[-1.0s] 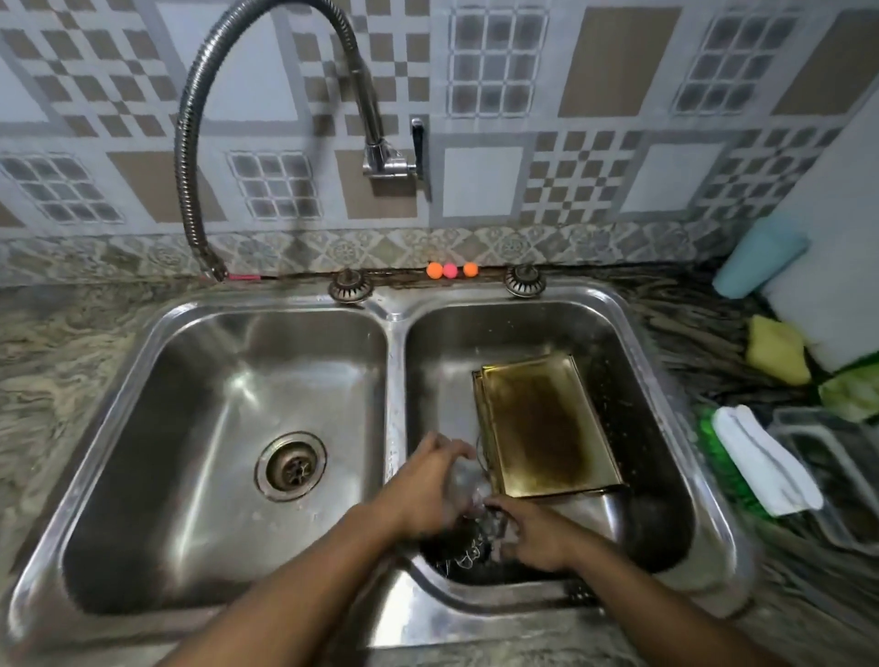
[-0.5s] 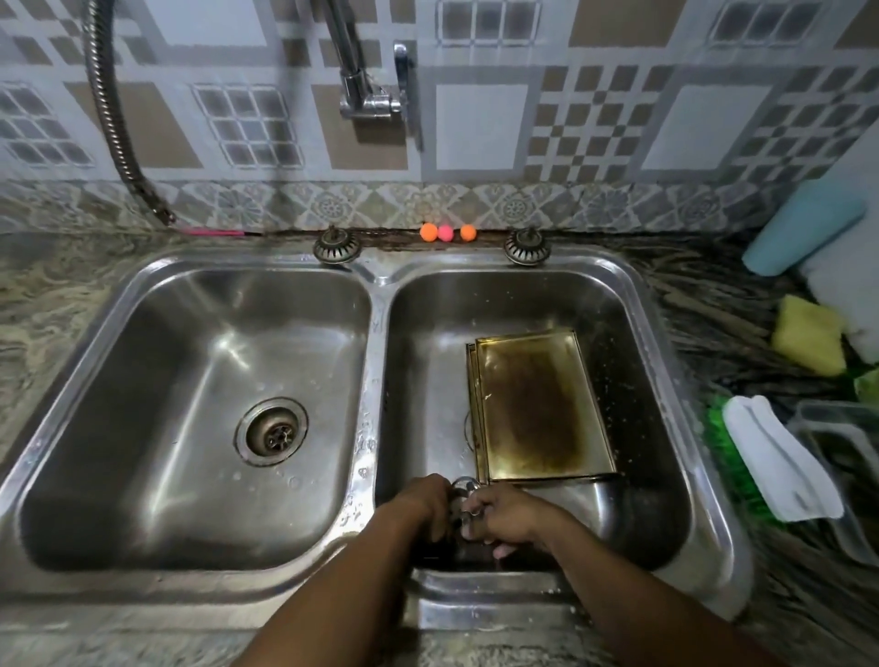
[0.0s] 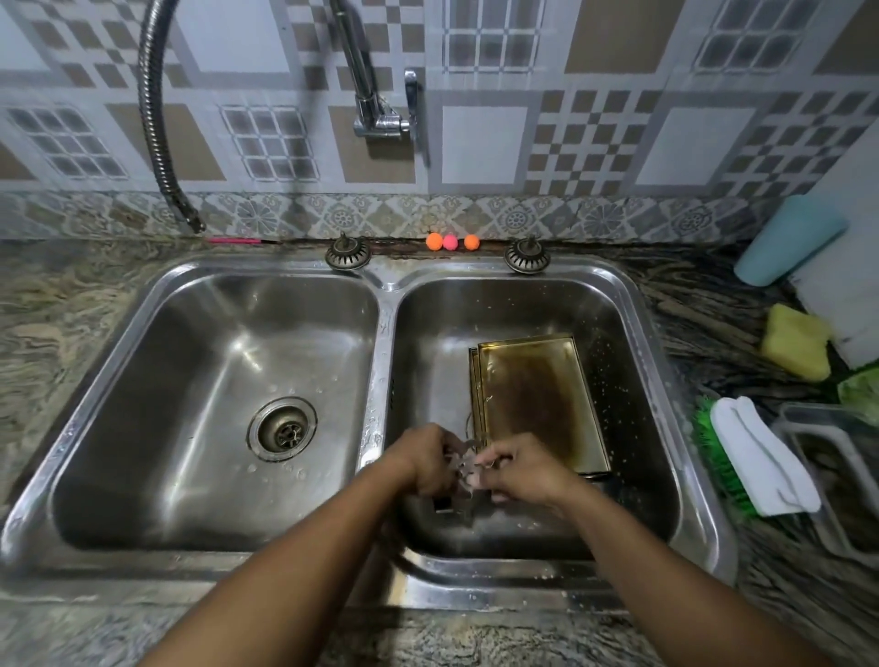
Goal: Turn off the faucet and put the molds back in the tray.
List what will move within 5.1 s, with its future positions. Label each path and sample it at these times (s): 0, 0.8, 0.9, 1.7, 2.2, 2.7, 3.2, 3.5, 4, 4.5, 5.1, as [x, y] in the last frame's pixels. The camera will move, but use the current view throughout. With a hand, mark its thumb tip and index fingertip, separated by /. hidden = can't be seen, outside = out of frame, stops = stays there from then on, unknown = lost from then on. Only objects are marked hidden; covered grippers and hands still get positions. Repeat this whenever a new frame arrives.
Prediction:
bunch of metal cookie molds: [467, 470] [532, 417] [532, 425] [517, 425] [517, 425] [517, 425] [510, 408] [503, 390] [548, 249] [597, 140] [607, 115]
stack of golden baking trays: [537, 408] [537, 408] [537, 408] [537, 408] [537, 408] [537, 408] [520, 404] [515, 376] [574, 216] [637, 74] [658, 31]
round metal cookie mold: [446, 502] [446, 502] [446, 502] [459, 500] [463, 428] [482, 435] [477, 429] [476, 416] [504, 306] [537, 222] [546, 210]
left hand: [461, 486]/[466, 449] [513, 434]/[506, 379] [508, 439]/[493, 380] [454, 479]/[462, 470] [453, 425]/[459, 424] [504, 429]/[491, 404] [499, 432]/[463, 380] [495, 412]/[463, 357] [520, 291]/[500, 192] [577, 179]/[531, 55] [583, 150]/[536, 17]
right hand: [470, 484]/[470, 467] [549, 418]/[556, 380] [550, 411]/[563, 377] [567, 434]/[577, 414] [586, 459]/[563, 433] [573, 462]/[560, 428] [542, 440]/[552, 410] [534, 422]/[551, 380] [590, 294]/[624, 219] [647, 189]/[707, 82] [667, 171]/[731, 52]

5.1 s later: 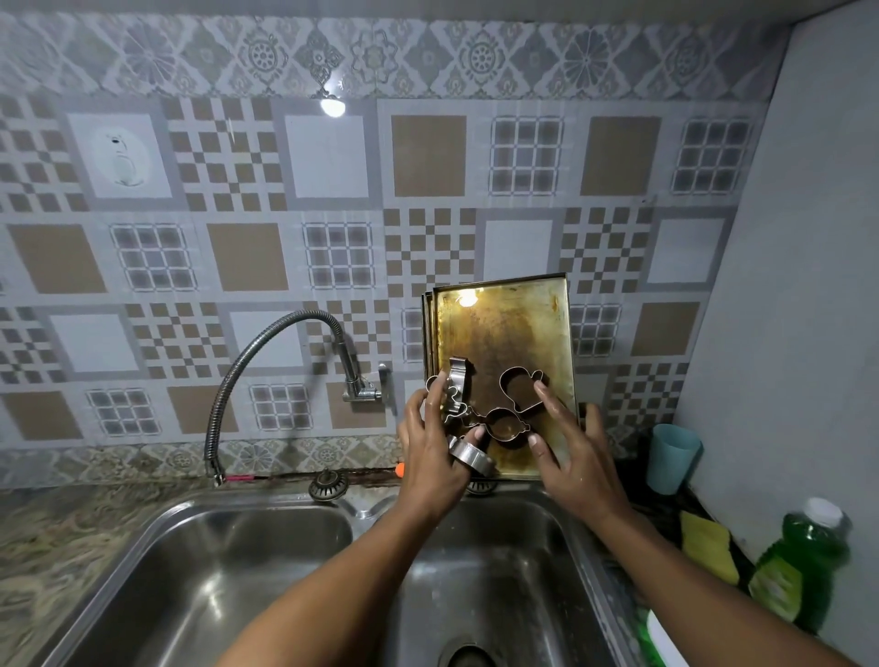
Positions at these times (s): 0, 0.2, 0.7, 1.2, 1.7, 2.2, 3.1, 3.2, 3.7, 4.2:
bunch of metal cookie molds: [488, 411] [487, 411] [483, 413] [488, 430] [470, 548] [402, 545] [30, 590] [16, 580] [39, 545] [34, 544]
stack of golden baking trays: [501, 377] [501, 376] [497, 377] [500, 397] [478, 538] [411, 539] [39, 581] [28, 573] [52, 535] [42, 535]
round metal cookie mold: [471, 457] [470, 457] [466, 461] [470, 474] [452, 568] [379, 568] outside outside outside [4, 564]
left hand: [480, 427]/[443, 369] [480, 427]/[442, 369] [477, 429]/[438, 369] [480, 453]/[441, 385] [448, 579]/[432, 505] [393, 569]/[366, 508] [3, 623]/[15, 550] outside/[5, 545] [11, 572]/[20, 516] [7, 565]/[7, 510]
right hand: [533, 435]/[543, 381] [534, 435]/[544, 379] [531, 437]/[543, 380] [531, 454]/[543, 395] [504, 579]/[508, 517] [435, 574]/[444, 512] [49, 621]/[77, 559] [40, 608]/[61, 547] [64, 561]/[94, 509] [54, 559]/[100, 508]

